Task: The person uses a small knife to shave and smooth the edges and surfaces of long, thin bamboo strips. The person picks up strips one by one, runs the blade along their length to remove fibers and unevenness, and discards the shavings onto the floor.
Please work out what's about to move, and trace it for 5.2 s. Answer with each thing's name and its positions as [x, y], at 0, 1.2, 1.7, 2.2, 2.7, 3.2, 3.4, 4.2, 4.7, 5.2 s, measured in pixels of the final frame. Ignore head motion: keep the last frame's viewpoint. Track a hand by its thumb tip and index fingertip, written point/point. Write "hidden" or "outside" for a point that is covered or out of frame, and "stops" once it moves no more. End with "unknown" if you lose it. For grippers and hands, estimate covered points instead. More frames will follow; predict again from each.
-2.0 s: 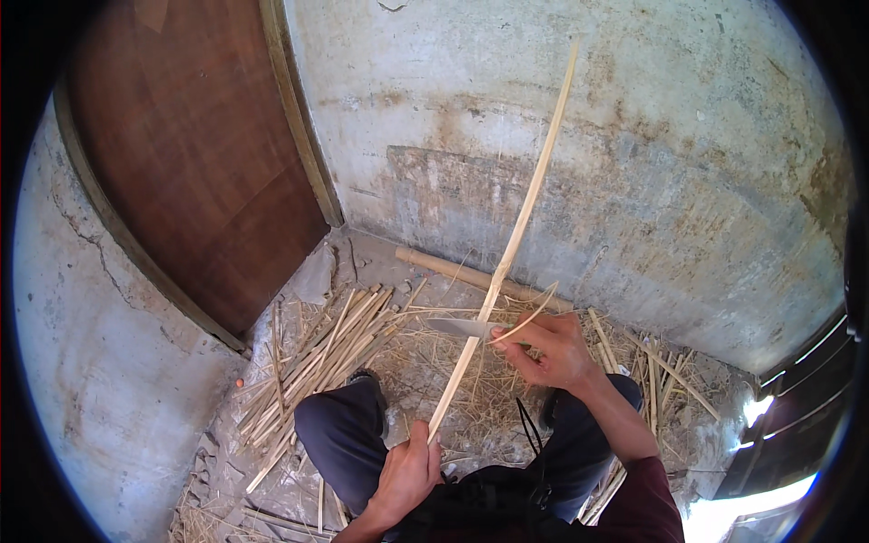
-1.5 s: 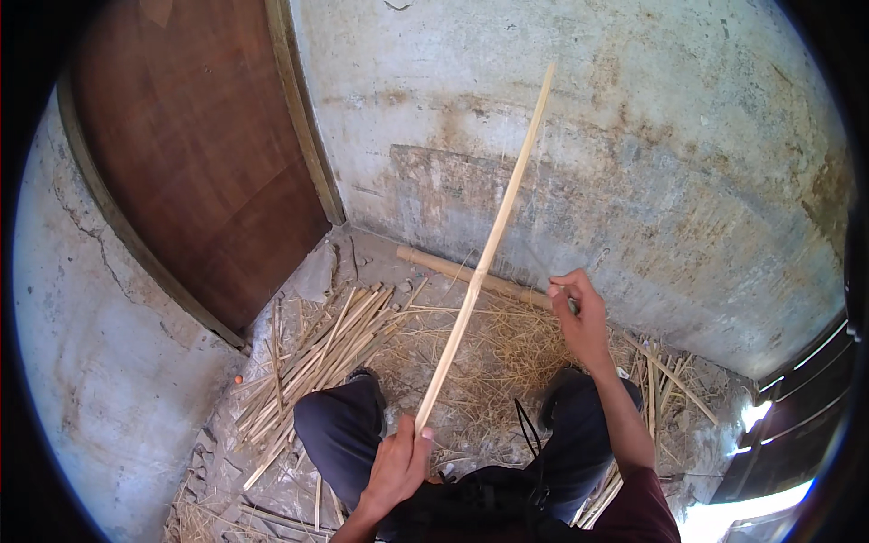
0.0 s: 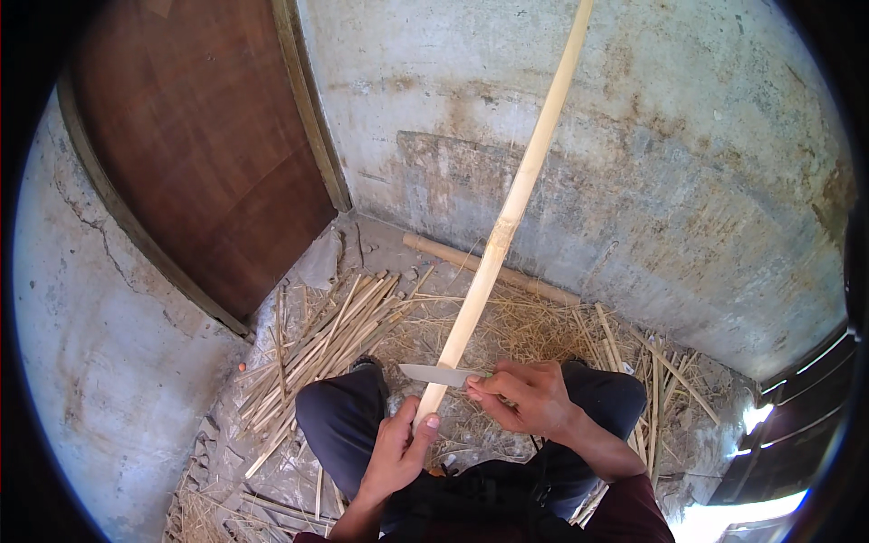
long flat bamboo strip: [500, 240] [530, 244] [531, 243] [530, 248] [514, 255] [508, 246] [516, 248] [505, 277] [521, 214] [428, 134]
small knife with green handle: [462, 379] [465, 391] [486, 379] [511, 361] [536, 315] [529, 312] [502, 334] [607, 238] [558, 271] [555, 247]
left hand: [435, 417]/[425, 422] [448, 425]/[433, 426] [452, 429]/[434, 431] [446, 429]/[432, 432] [434, 427]/[421, 436] [436, 421]/[421, 426] [442, 421]/[426, 425] [438, 432]/[426, 439] [438, 380]/[434, 396] [431, 294]/[447, 302]
right hand: [474, 392]/[478, 385] [481, 402]/[478, 395] [495, 391]/[496, 386] [520, 365]/[525, 365] [543, 326]/[550, 327] [533, 314]/[534, 304] [519, 326]/[521, 320] [592, 251]/[579, 252] [501, 292]/[496, 270] [495, 275]/[490, 242]

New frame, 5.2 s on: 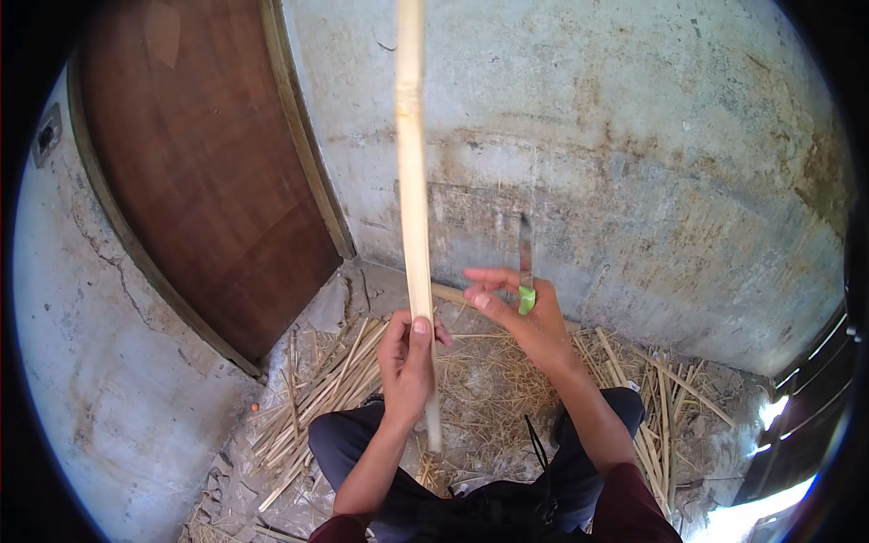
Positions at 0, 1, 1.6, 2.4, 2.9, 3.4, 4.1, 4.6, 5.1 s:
long flat bamboo strip: [413, 190] [426, 355] [476, 361] [509, 361] [509, 370] [513, 361] [512, 347] [528, 362] [524, 369]
small knife with green handle: [525, 274] [565, 328] [567, 336] [503, 386] [541, 363] [513, 388] [551, 361] [523, 397] [547, 363]
left hand: [423, 321]/[438, 328] [432, 394]/[423, 367] [436, 396]/[429, 404] [464, 413]/[468, 413] [465, 422]/[462, 418] [464, 418]/[470, 412] [458, 425]/[461, 422] [473, 430]/[462, 429] [478, 434]/[465, 435]
right hand: [475, 302]/[471, 275] [561, 329]/[549, 317] [558, 355]/[578, 315] [508, 404]/[511, 394] [546, 370]/[549, 367] [515, 401]/[520, 397] [550, 371]/[555, 365] [535, 389]/[536, 383] [558, 358]/[559, 355]

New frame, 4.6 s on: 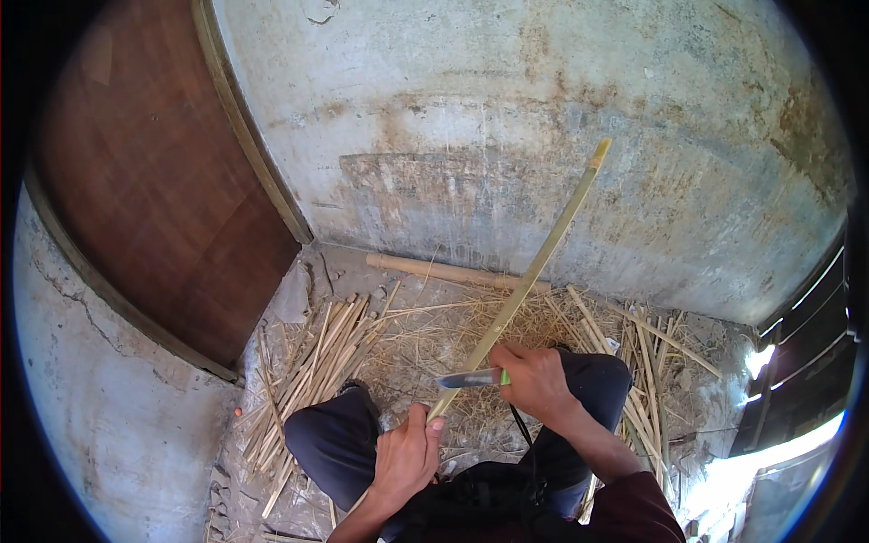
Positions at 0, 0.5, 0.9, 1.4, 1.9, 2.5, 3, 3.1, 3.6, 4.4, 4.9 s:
long flat bamboo strip: [489, 339] [486, 347] [488, 352] [489, 348] [488, 352] [497, 364] [469, 347] [471, 344] [478, 341] [499, 352] [480, 341]
small knife with green handle: [489, 377] [511, 337] [498, 352] [524, 314] [524, 311] [589, 237] [494, 328] [482, 345] [479, 373] [550, 284] [482, 367]
left hand: [439, 420]/[427, 419] [445, 423]/[432, 424] [445, 424]/[433, 427] [445, 428]/[434, 433] [439, 431]/[429, 433] [444, 443]/[434, 446] [432, 406]/[440, 431] [433, 402]/[442, 426] [441, 402]/[443, 422] [442, 431]/[445, 445] [438, 413]/[442, 424]
right hand: [501, 368]/[501, 361] [523, 331]/[524, 327] [512, 347]/[511, 343] [531, 319]/[528, 319] [538, 309]/[530, 302] [585, 245]/[580, 241] [509, 333]/[503, 324] [501, 348]/[494, 338] [489, 370]/[488, 362] [546, 290]/[540, 276] [488, 368]/[487, 362]

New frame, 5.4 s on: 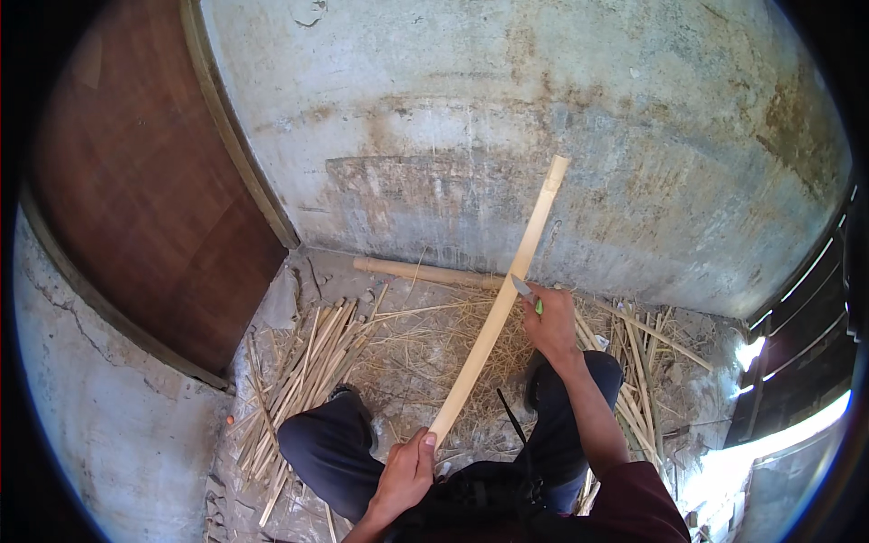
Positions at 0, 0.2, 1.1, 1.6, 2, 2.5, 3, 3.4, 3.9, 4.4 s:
long flat bamboo strip: [481, 350] [477, 341] [483, 355] [498, 366] [455, 369] [446, 348] [474, 349] [453, 345] [415, 394] [328, 375]
small knife with green handle: [530, 297] [489, 349] [529, 288] [570, 238] [610, 231] [549, 271] [569, 228] [500, 300] [539, 306] [487, 330]
left hand: [432, 435]/[435, 445] [430, 426]/[431, 436] [430, 445]/[431, 452] [436, 453]/[437, 463] [402, 448]/[404, 456] [400, 419]/[404, 433] [411, 432]/[412, 444] [402, 422]/[405, 437] [388, 409]/[376, 416] [359, 367]/[339, 370]
right hand: [528, 301]/[523, 292] [500, 343]/[495, 339] [535, 286]/[531, 282] [571, 245]/[568, 243] [599, 237]/[595, 244] [549, 278]/[550, 270] [575, 232]/[572, 235] [514, 299]/[516, 300] [524, 310]/[518, 296] [471, 348]/[465, 323]

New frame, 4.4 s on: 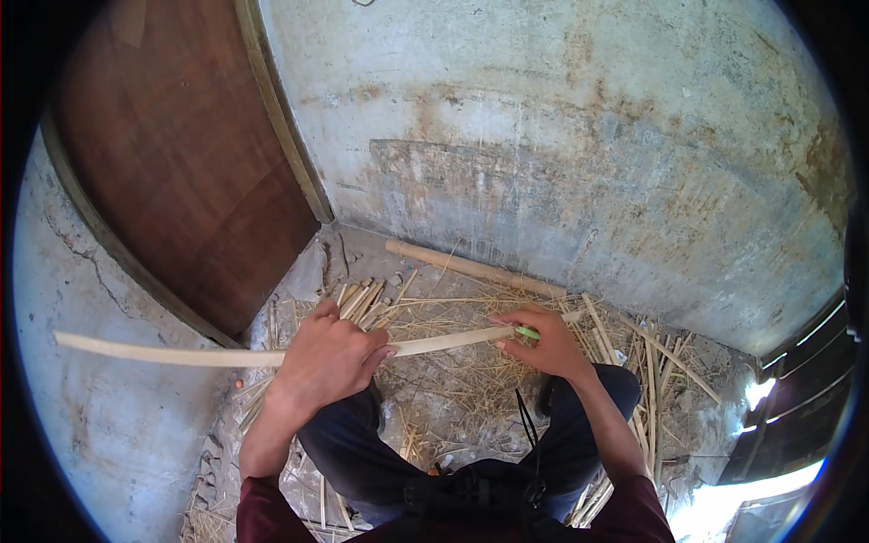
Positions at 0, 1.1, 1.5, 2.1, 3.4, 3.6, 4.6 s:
long flat bamboo strip: [353, 353] [440, 153] [458, 119] [494, 153] [571, 237] [564, 234] [546, 233]
small knife with green handle: [517, 329] [508, 267] [479, 275] [478, 310] [507, 374] [517, 352] [509, 325]
left hand: [387, 349]/[366, 349] [491, 354]/[484, 328] [452, 348]/[462, 347] [436, 376]/[446, 391] [462, 422]/[442, 419] [462, 420]/[442, 418] [455, 418]/[438, 418]
right hand: [499, 345]/[497, 319] [468, 277]/[471, 275] [443, 296]/[446, 285] [459, 329]/[462, 293] [511, 354]/[512, 349] [520, 339]/[525, 331] [524, 307]/[526, 303]

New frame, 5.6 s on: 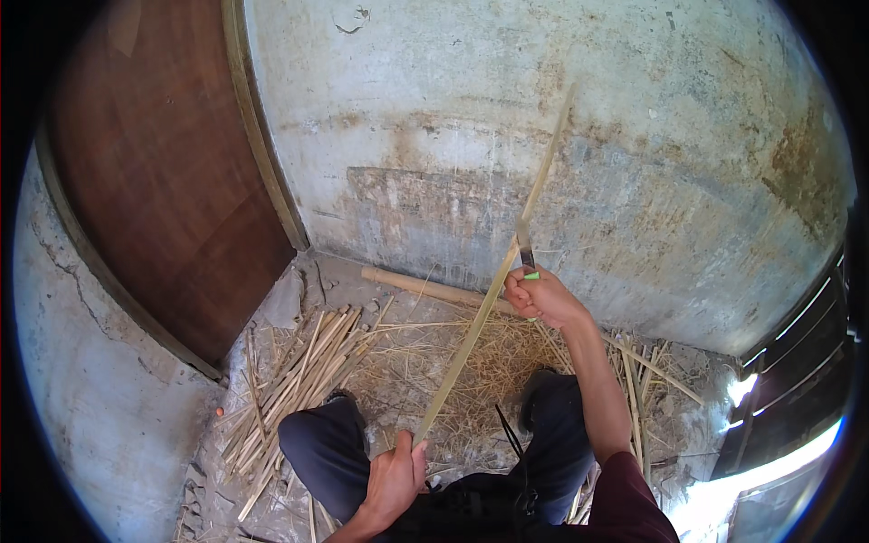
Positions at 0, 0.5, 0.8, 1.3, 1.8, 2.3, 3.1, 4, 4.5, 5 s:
long flat bamboo strip: [498, 282] [507, 288] [525, 318] [490, 284] [490, 251] [495, 246] [500, 247] [499, 246] [501, 256] [485, 230]
small knife with green handle: [527, 259] [526, 266] [591, 228] [581, 261] [483, 358] [455, 387] [463, 386] [473, 364] [533, 279] [480, 324]
left hand: [425, 446]/[412, 447] [429, 454]/[416, 454] [424, 461]/[414, 461] [408, 433]/[423, 451] [417, 417]/[431, 442] [439, 425]/[437, 419] [452, 422]/[434, 412] [453, 419]/[446, 425] [444, 418]/[446, 430] [435, 394]/[441, 406]
right hand: [517, 288]/[516, 296] [537, 259]/[533, 258] [583, 241]/[576, 244] [576, 272]/[583, 261] [488, 370]/[494, 353] [470, 402]/[472, 396] [472, 380]/[471, 371] [479, 355]/[483, 350] [524, 282]/[520, 281] [461, 327]/[448, 322]

